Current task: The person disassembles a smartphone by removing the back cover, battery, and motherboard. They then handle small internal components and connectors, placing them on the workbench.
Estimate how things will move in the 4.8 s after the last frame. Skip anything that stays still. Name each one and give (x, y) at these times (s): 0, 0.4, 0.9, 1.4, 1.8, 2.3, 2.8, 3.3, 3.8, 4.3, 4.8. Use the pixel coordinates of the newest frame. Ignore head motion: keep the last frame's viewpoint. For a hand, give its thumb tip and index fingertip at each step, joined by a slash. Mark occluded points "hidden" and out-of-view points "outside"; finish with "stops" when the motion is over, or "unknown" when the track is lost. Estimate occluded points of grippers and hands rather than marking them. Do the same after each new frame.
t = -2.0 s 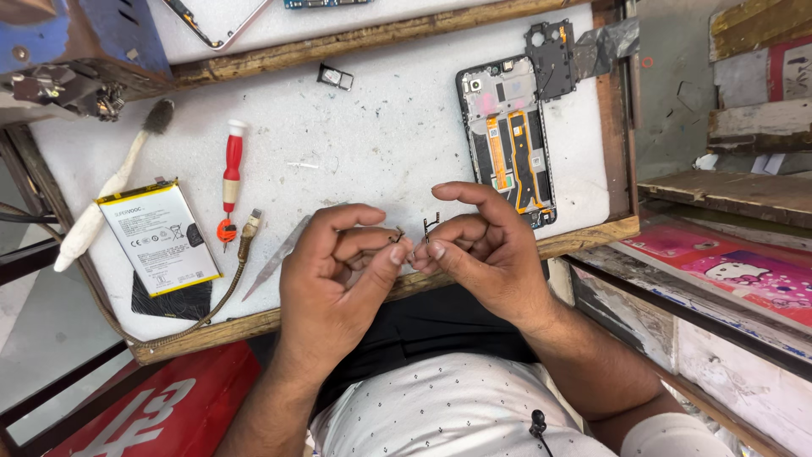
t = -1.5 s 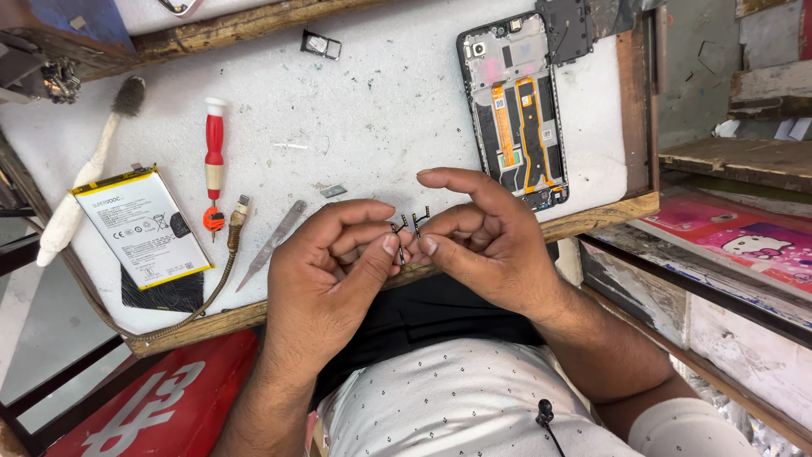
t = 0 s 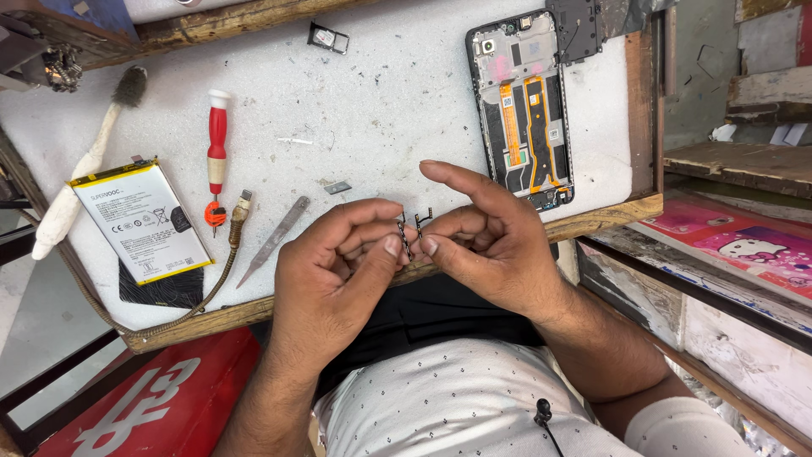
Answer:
thin black button flex cable: (405, 235) (406, 233) (406, 235) (405, 235) (405, 238) (401, 239) (405, 233) (392, 224) (400, 230) (402, 234) (364, 237)
left hand: (394, 242)/(396, 211) (396, 244)/(393, 210) (395, 242)/(391, 208) (396, 242)/(395, 214) (394, 242)/(397, 222) (391, 241)/(386, 206) (397, 249)/(397, 230) (374, 229)/(379, 224) (383, 237)/(390, 231) (387, 241)/(394, 235) (362, 249)/(354, 226)
right hand: (433, 243)/(432, 166) (429, 244)/(428, 167) (427, 245)/(428, 166) (427, 245)/(426, 165) (426, 247)/(424, 166) (425, 246)/(426, 165) (426, 246)/(420, 174) (426, 245)/(419, 200) (432, 242)/(431, 219) (432, 241)/(430, 224) (432, 242)/(436, 230)

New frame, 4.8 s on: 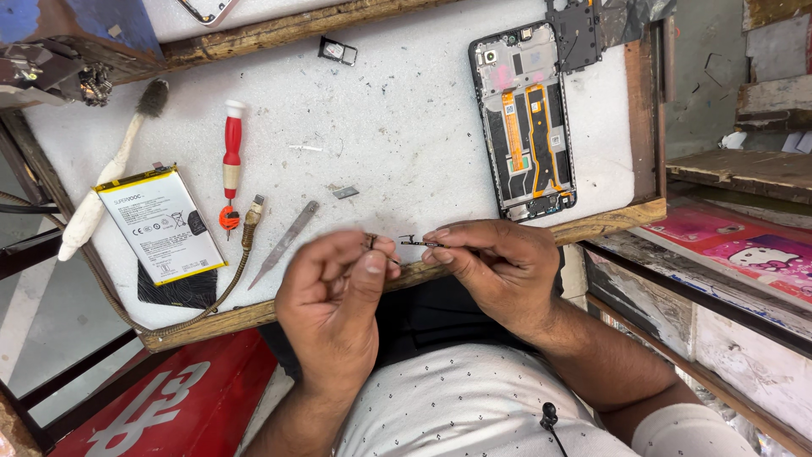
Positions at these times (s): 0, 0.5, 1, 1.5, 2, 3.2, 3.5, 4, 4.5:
thin black button flex cable: (376, 246) (401, 258) (403, 257) (407, 256) (405, 266) (411, 259) stops
left hand: (373, 258)/(366, 236) (395, 273)/(395, 260) (392, 269)/(395, 255) (394, 269)/(394, 257) (395, 279)/(394, 271) (401, 279)/(401, 268) stops

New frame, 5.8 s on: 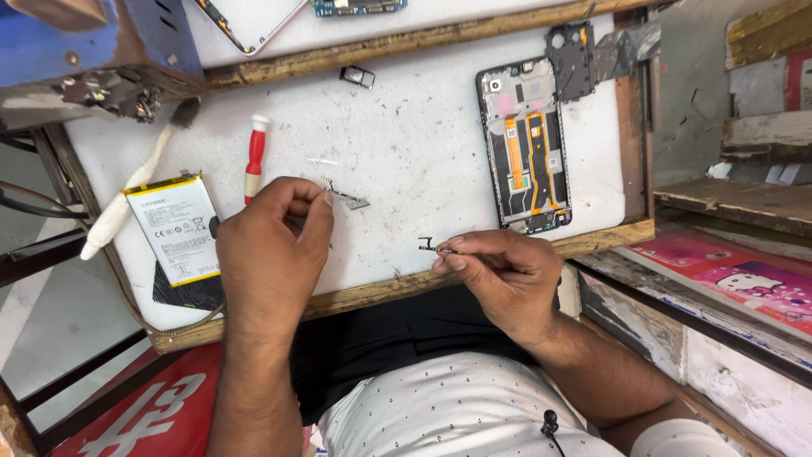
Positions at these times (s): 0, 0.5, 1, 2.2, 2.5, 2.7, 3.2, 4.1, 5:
thin black button flex cable: (438, 249) (428, 253) (423, 257) (426, 254) (428, 253) (432, 255) (443, 260) hidden (435, 261)
thin white adhesive backing strip: (322, 161) (322, 161) (322, 161) (322, 157) (337, 182) (388, 233) (427, 257) (417, 248) (442, 266)
left hand: (326, 196)/(320, 199) (420, 268)/(419, 248) (400, 260)/(393, 251) (308, 164)/(305, 149) (334, 204)/(337, 210) (380, 252)/(382, 254) (420, 266)/(416, 264) (405, 260)/(396, 246) (429, 283)/(432, 284)
right hand: (457, 258)/(455, 246) (446, 262)/(448, 250) (440, 264)/(435, 239) (446, 250)/(433, 247) (447, 249)/(433, 247) (449, 256)/(438, 248) (455, 258)/(445, 251) (456, 263)/(447, 259) (450, 260)/(440, 253)

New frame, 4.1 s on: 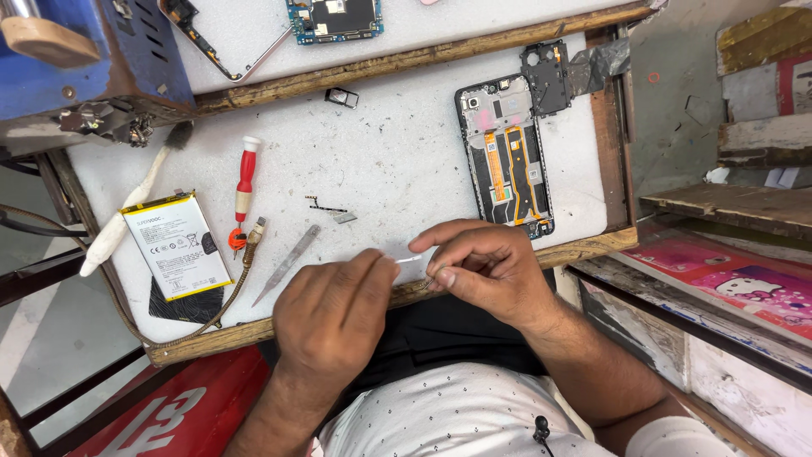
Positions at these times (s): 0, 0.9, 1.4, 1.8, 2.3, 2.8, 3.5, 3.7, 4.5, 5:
thin black button flex cable: hidden (426, 271) (431, 276) (435, 287) (436, 300) (439, 303) hidden hidden (432, 303) (429, 299)
thin white adhesive backing strip: (409, 259) (431, 276) (434, 282) (436, 287) (441, 295) (443, 298) (443, 299) (444, 298) (433, 301) (431, 297)
left hand: (395, 270)/(387, 257) (420, 292)/(423, 293) (423, 298)/(422, 299) (423, 302)/(424, 297) (426, 308)/(430, 307) (429, 312)/(429, 317) (429, 312)/(425, 319) (430, 310)/(425, 320) (431, 317)/(424, 295) (429, 308)/(423, 286)
right hand: (446, 273)/(436, 269) (440, 270)/(430, 263) (447, 281)/(431, 261) (453, 284)/(439, 274) (454, 295)/(440, 284) (452, 293)/(440, 286) (452, 299)/(441, 290) (453, 299)/(444, 289) stops

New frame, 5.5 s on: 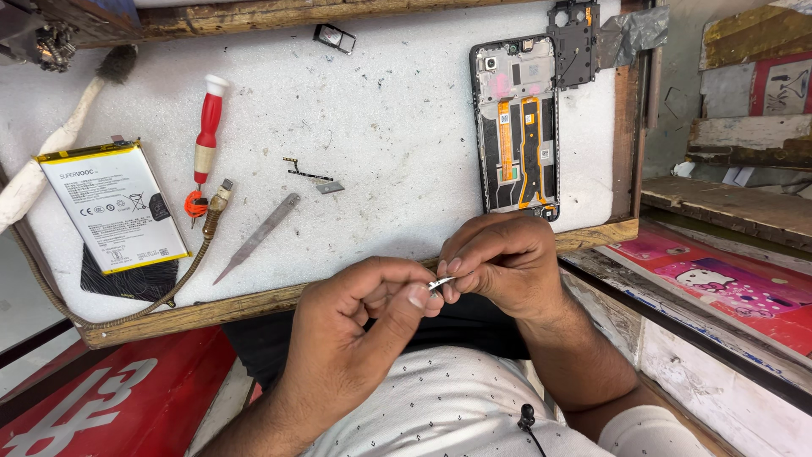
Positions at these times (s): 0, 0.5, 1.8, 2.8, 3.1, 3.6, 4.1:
thin black button flex cable: (438, 287) (434, 283) (434, 292) (450, 276) (441, 278) (438, 286) (441, 287)
thin white adhesive backing strip: (440, 283) (439, 277) (437, 286) (464, 313) (452, 297) (444, 281) (448, 283)
left hand: (419, 293)/(434, 284) (424, 292)/(420, 275) (411, 289)/(423, 287) (435, 306)/(433, 297) (426, 296)/(417, 284) (422, 298)/(421, 296) (420, 299)/(424, 299)

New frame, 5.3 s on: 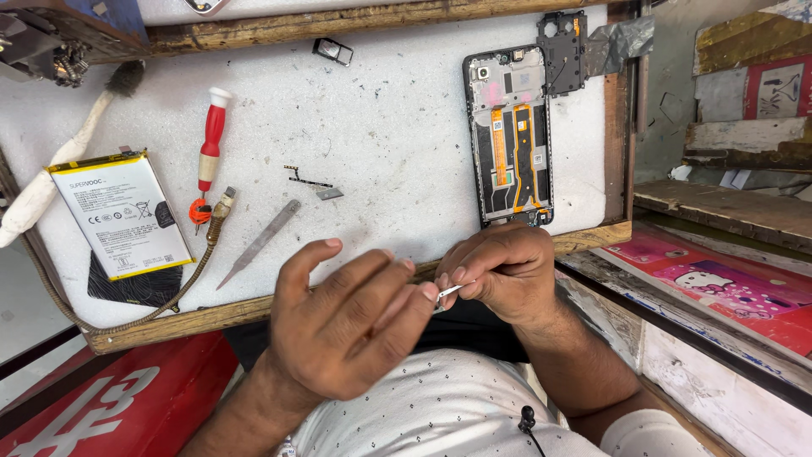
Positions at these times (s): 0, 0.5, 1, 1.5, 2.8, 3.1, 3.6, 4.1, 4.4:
thin black button flex cable: (444, 297) (439, 299) (447, 291) (456, 283) (429, 270) (433, 271) (431, 269) (422, 263) (424, 263)
thin white adhesive backing strip: (449, 291) (442, 295) (452, 295) (454, 286) (434, 269) (435, 268) (432, 268) (422, 263) (424, 260)
left hand: (414, 296)/(424, 291) (439, 318)/(434, 281) (444, 301)/(438, 278) (439, 297)/(434, 277) (421, 281)/(424, 263) (415, 278)/(422, 264) (414, 274)/(421, 267) (405, 269)/(418, 256) (408, 266)/(416, 259)
right hand: (471, 290)/(462, 280) (468, 294)/(462, 280) (468, 302)/(463, 285) (471, 302)/(457, 269) (460, 257)/(450, 258) (460, 258)/(450, 259) (453, 260)/(445, 259) (442, 259)/(438, 257) (438, 255)/(436, 256)

